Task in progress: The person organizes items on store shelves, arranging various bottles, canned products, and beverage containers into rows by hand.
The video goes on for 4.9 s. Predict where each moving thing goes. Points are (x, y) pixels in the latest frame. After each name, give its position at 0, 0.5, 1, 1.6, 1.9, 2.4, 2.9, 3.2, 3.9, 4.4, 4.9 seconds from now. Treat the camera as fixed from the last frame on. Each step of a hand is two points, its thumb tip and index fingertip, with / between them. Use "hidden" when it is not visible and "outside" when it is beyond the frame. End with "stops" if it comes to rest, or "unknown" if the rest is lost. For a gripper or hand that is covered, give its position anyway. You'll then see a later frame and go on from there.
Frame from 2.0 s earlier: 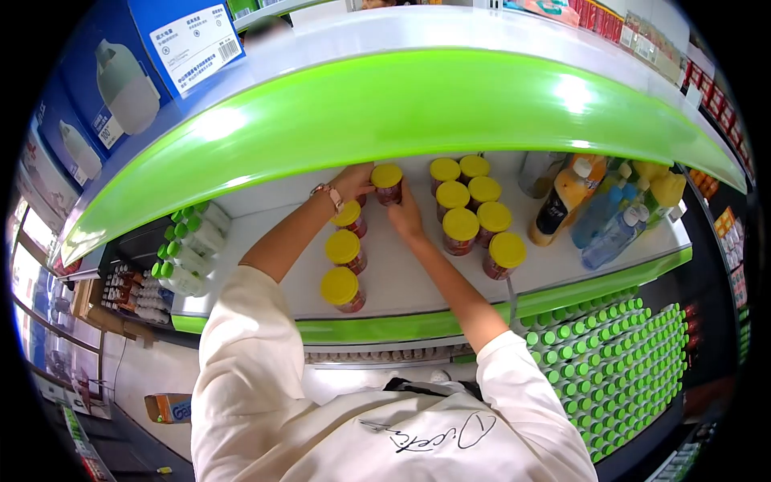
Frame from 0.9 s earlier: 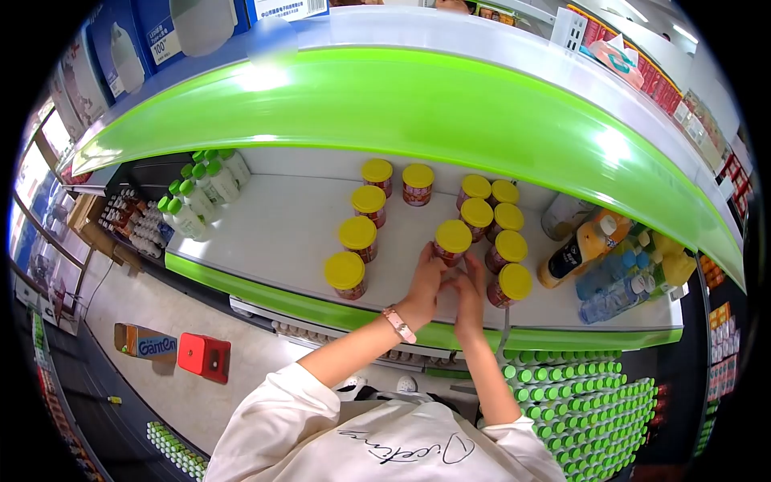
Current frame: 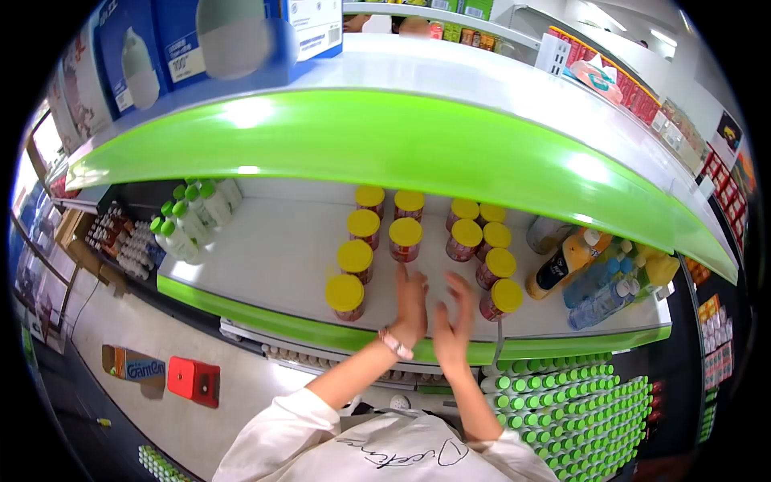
red can with yellow lid: (501, 299) (458, 284) (406, 275) (400, 272) stops
red can with yellow lid: (496, 268) (496, 268) (496, 268) (495, 268) (482, 280) (422, 309) (395, 308) (393, 305) stops
left hand: (422, 275)/(408, 259) (461, 335)/(444, 292) (406, 305)/(385, 270) (426, 335)/(425, 302) (441, 332)/(443, 301) (406, 341)/(401, 301) (392, 343)/(374, 300) (396, 342)/(371, 300) (380, 278)/(389, 269) (376, 273)/(391, 258) (380, 272)/(395, 262)
right hand: (443, 306)/(451, 273) (478, 324)/(480, 295) (427, 309)/(425, 276) (499, 285)/(522, 268) (472, 284)/(496, 266) (414, 323)/(436, 292) (388, 322)/(412, 289) (396, 316)/(407, 288) (408, 292)/(416, 267) (412, 291)/(421, 271) (398, 321)/(406, 302)

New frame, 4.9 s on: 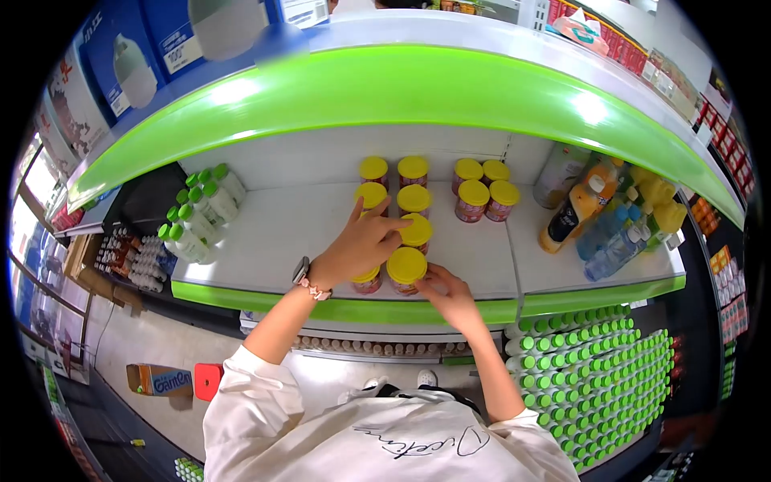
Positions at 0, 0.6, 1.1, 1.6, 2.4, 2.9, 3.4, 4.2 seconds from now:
left hand: (394, 236)/(407, 226) (472, 159)/(463, 166) (442, 157)/(432, 163) (428, 292)/(412, 299) (339, 351)/(340, 362) (333, 408)/(331, 414) (438, 173)/(444, 181) (455, 190)/(458, 202)
right hand: (417, 284)/(423, 266) (502, 182)/(501, 172) (486, 170)/(488, 159) (503, 195)/(507, 181) (474, 214)/(477, 200) (468, 206)/(481, 182) (463, 204)/(479, 183) (494, 191)/(518, 174)

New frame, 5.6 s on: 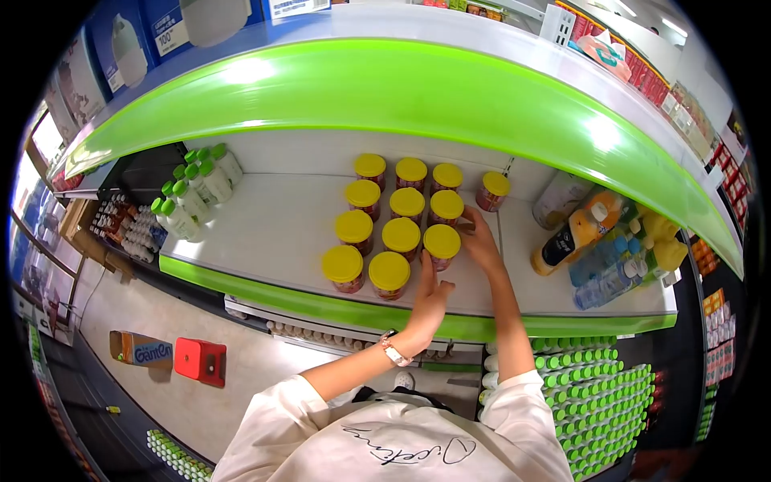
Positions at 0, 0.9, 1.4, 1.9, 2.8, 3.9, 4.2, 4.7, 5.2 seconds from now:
red can with yellow lid: (492, 192) (492, 192) (493, 193) (494, 261) (439, 283) stops
left hand: (449, 287)/(426, 250) (453, 284)/(426, 251) (495, 257)/(479, 231) (503, 327)/(484, 282) (447, 342)/(442, 314) outside outside outside outside
right hand: (454, 229)/(461, 206) (453, 232)/(456, 201) (487, 190)/(506, 186) (488, 274)/(512, 255) (435, 298)/(457, 270) outside unknown

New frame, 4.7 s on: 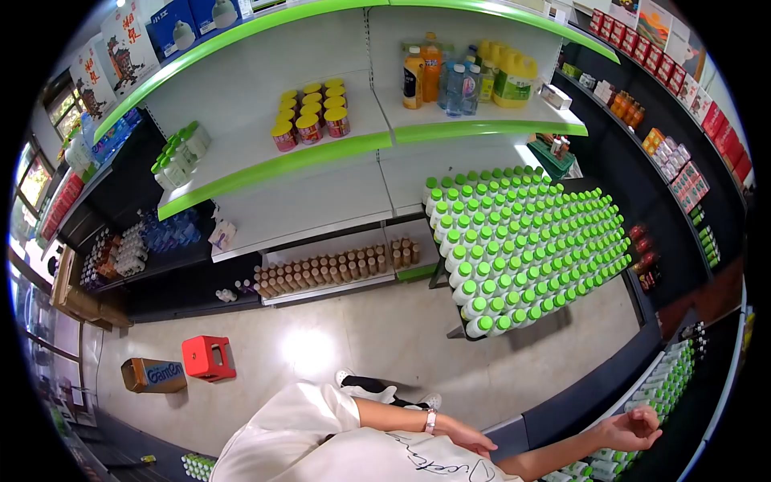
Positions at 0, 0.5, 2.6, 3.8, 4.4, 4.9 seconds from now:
left hand: (498, 448)/(488, 466) (487, 436)/(490, 454) outside (198, 339)/(207, 334) (228, 282)/(232, 280) (151, 220)/(153, 220)
right hand: (659, 431)/(646, 417) (658, 380)/(637, 367) (388, 389)/(385, 386) (92, 369)/(95, 377) (104, 224)/(98, 214) (78, 207)/(78, 216)

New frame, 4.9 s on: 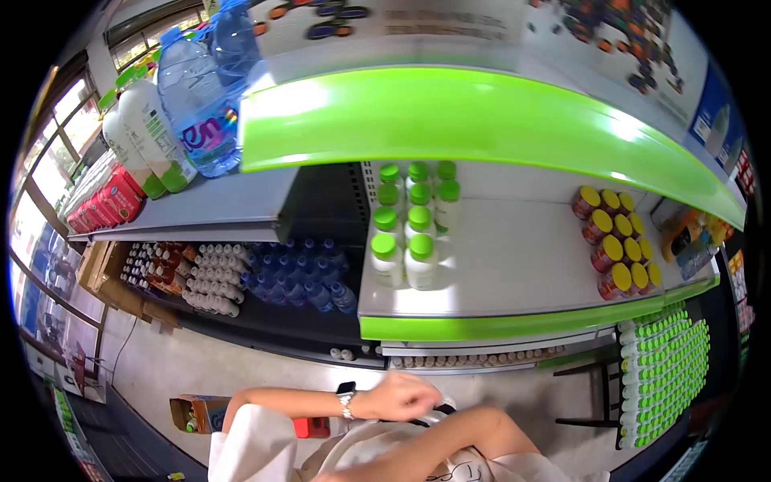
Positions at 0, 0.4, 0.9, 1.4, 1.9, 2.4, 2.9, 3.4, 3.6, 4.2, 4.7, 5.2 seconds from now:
white bottle with green cap: (420, 261) (420, 261) (420, 261) (420, 261) (420, 261) (420, 261) (420, 261) (420, 261) (444, 253) (438, 256) stops
left hand: (428, 401)/(432, 400) (353, 278)/(355, 256) (358, 232)/(372, 219) (363, 204)/(381, 202) (365, 206)/(378, 205) (348, 214)/(363, 208) (354, 228)/(369, 215) (357, 282)/(378, 261) (411, 240)/(424, 232) (404, 210)/(418, 209) (408, 200)/(420, 198) (402, 196)/(409, 188)
right hand: outside (390, 290)/(402, 269) (402, 237)/(397, 229) (404, 199)/(401, 196) (408, 205)/(397, 208) (400, 214)/(397, 221) (384, 237)/(381, 224) (475, 256)/(465, 242) (463, 238)/(447, 230) (445, 204)/(427, 205) (443, 197)/(427, 193) (450, 188)/(434, 181)

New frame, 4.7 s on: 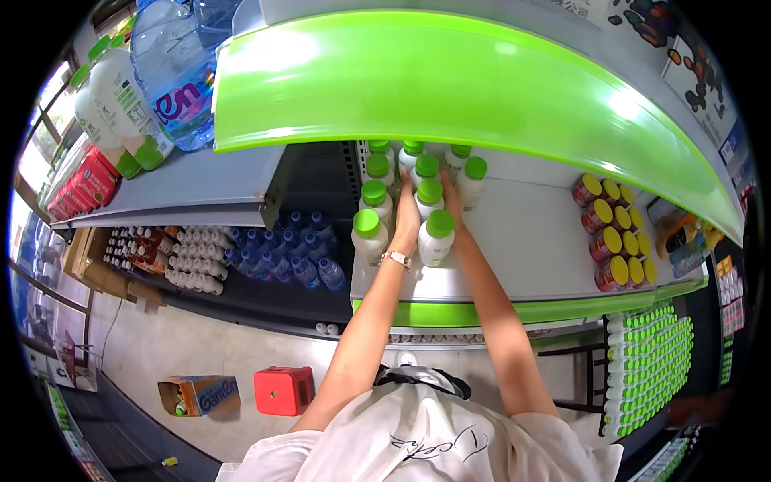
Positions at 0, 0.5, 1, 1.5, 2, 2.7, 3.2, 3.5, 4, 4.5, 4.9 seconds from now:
left hand: (408, 176)/(419, 174) (399, 171)/(406, 162) (400, 172)/(412, 165) (397, 171)/(413, 163) (400, 207)/(403, 202) (372, 263)/(333, 228) (379, 252)/(347, 225) (356, 251)/(332, 230) (352, 258)/(340, 238) (342, 268)/(341, 253) (318, 285)/(328, 270)
right hand: (445, 174)/(426, 169) (453, 165)/(434, 157) (454, 169)/(434, 160) (454, 166)/(432, 159) (463, 212)/(445, 198) (475, 230)/(494, 207) (473, 155)/(483, 136) (447, 124)/(459, 109) (470, 151)/(488, 143) (460, 150)/(477, 132) (467, 146)/(487, 137)

